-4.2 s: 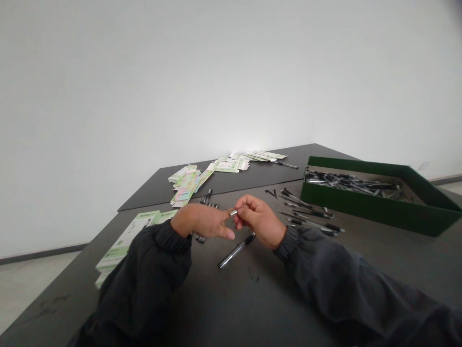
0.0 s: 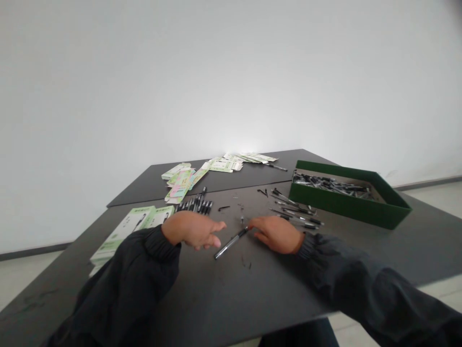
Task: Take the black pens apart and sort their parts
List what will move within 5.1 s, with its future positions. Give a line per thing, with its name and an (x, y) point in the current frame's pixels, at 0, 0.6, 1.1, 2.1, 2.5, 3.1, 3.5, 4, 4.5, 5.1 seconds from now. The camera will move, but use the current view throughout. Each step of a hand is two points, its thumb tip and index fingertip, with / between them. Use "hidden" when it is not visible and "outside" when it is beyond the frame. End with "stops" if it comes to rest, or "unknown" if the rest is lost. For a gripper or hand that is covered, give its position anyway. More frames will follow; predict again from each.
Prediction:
black pen with silver tip: (231, 243) (233, 233) (235, 229) (220, 219) stops
left hand: (218, 244)/(223, 226) (222, 245)/(224, 221) (228, 253)/(228, 230) (214, 236)/(221, 217) (214, 237)/(220, 217) (212, 235)/(220, 220) (210, 236)/(219, 222) (210, 235)/(217, 225) (210, 236)/(216, 222) (211, 236)/(216, 221)
right hand: (255, 233)/(250, 228) (244, 235)/(239, 232) (234, 231)/(234, 236) (250, 207)/(246, 207) (251, 207)/(249, 207) (250, 201)/(243, 201) (251, 200)/(247, 199) (251, 199)/(251, 203) (247, 206)/(247, 205) (245, 209)/(246, 208)

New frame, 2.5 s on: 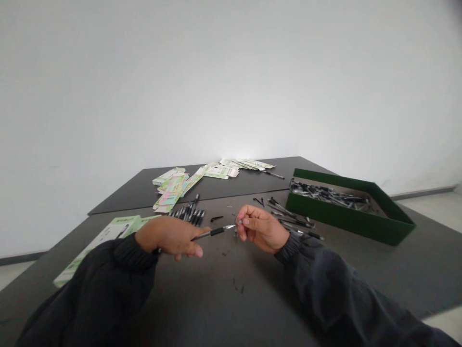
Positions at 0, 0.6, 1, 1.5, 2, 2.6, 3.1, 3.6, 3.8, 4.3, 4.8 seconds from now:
small clear pen cap: (239, 223) (241, 216) (242, 216) (240, 218) (235, 222) (233, 224) (229, 228) (226, 232) (226, 234) (230, 233) (229, 227)
left hand: (201, 254)/(211, 230) (199, 253)/(210, 234) (197, 253)/(209, 236) (197, 252)/(207, 239) (197, 253)/(207, 235) (198, 253)/(207, 234) (197, 256)/(206, 238) (197, 257)/(207, 233) (196, 257)/(207, 232) (193, 256)/(207, 236) (191, 252)/(205, 232)
right hand: (243, 221)/(241, 220) (243, 214)/(236, 213) (244, 212)/(240, 211) (244, 212)/(245, 215) (240, 219)/(240, 218) (236, 223)/(238, 221) (231, 230)/(231, 228) (230, 233)/(231, 233) (230, 236)/(231, 235) (222, 242)/(223, 228) (265, 186)/(265, 187)

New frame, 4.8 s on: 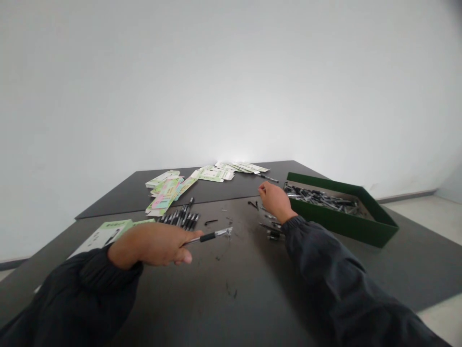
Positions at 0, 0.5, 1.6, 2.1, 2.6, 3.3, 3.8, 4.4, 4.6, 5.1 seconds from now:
black pen cap clip: (257, 204) hidden (233, 229) (231, 230) (232, 230) (230, 234) (231, 232) (233, 235) (235, 233) hidden
left hand: (187, 257)/(201, 236) (184, 254)/(198, 232) (195, 257)/(200, 253) (197, 258)/(205, 249) (196, 259)/(202, 255) (196, 265)/(196, 267) (197, 261)/(199, 265) (196, 261)/(198, 266) (197, 261)/(199, 266) (194, 264)/(204, 252)
right hand: (260, 190)/(260, 191) (245, 205)/(248, 200) (239, 225)/(242, 222) (237, 227)/(241, 226) (239, 224)/(240, 226) (240, 227)/(220, 233) (243, 225)/(219, 231) (220, 244)/(213, 236) (220, 241)/(215, 236) (222, 242)/(223, 243)

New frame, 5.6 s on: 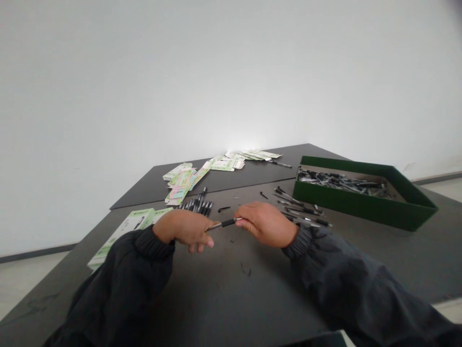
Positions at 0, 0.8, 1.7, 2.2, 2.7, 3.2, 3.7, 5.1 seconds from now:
black pen with silver tip: (222, 225) (211, 224) (216, 230) (221, 233) (220, 231) (219, 233) (218, 223) hidden
small clear pen cap: (238, 220) hidden (242, 223) (237, 229) (239, 229) (241, 229) (242, 215) hidden
black pen cap clip: hidden hidden (250, 219) (247, 224) (245, 227) (243, 230) (241, 219) hidden
left hand: (213, 245)/(215, 245) (207, 245)/(211, 243) (206, 248)/(211, 248) (204, 251)/(218, 239) (206, 248)/(217, 231) (207, 251)/(219, 239) (209, 242)/(216, 233) (186, 251)/(190, 210)
right hand: (236, 224)/(238, 224) (248, 219)/(248, 221) (246, 224)/(240, 216) (239, 232)/(235, 227) (237, 233)/(235, 231) (235, 245)/(232, 198) (218, 238)/(206, 225) (194, 206)/(200, 206)

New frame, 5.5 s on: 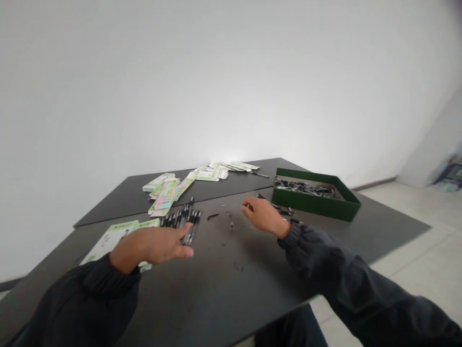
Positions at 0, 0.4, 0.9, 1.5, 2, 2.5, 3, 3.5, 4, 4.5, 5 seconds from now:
clear pen barrel with black grip: hidden hidden hidden (230, 202) (226, 223) (225, 225) (216, 225) (208, 222) (207, 223) (207, 225) (203, 223)
thin black ink refill: hidden hidden hidden hidden hidden hidden hidden hidden (267, 199) (255, 198) (239, 187)
left hand: (190, 251)/(188, 224) (200, 256)/(195, 234) (201, 259)/(197, 236) (200, 267)/(202, 245) (214, 245)/(211, 214) (222, 243)/(221, 243) (218, 237)/(221, 214) (209, 235)/(210, 213) (206, 238)/(209, 221) (206, 241)/(207, 239) (204, 239)/(205, 230)
right hand: (244, 207)/(244, 209) (282, 206)/(283, 209) (274, 206)/(275, 208) (236, 205)/(232, 204) (229, 213)/(223, 218) (223, 231)/(222, 225) (273, 201)/(274, 203) (279, 210)/(279, 211) (271, 199)/(271, 201) (252, 193)/(248, 194) (240, 189)/(235, 192)

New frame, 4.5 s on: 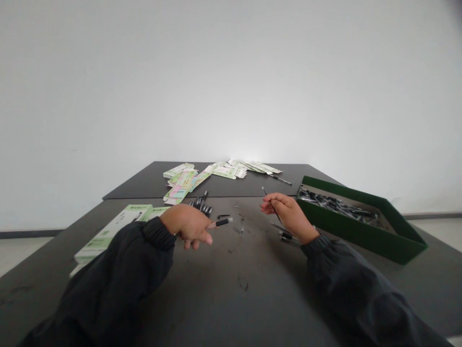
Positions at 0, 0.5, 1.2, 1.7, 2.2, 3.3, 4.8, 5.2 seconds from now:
thin black ink refill: (272, 206) (256, 190) (253, 206) (253, 207) (250, 213) (216, 225) stops
left hand: (210, 243)/(213, 239) (208, 240)/(212, 228) (207, 240)/(205, 241) (206, 242)/(203, 244) stops
right hand: (270, 200)/(265, 200) (256, 193)/(251, 195) (250, 208)/(245, 209) (250, 209)/(243, 209) (245, 216)/(236, 216) (236, 226)/(228, 221) (304, 234)/(307, 235) (301, 233)/(303, 235)

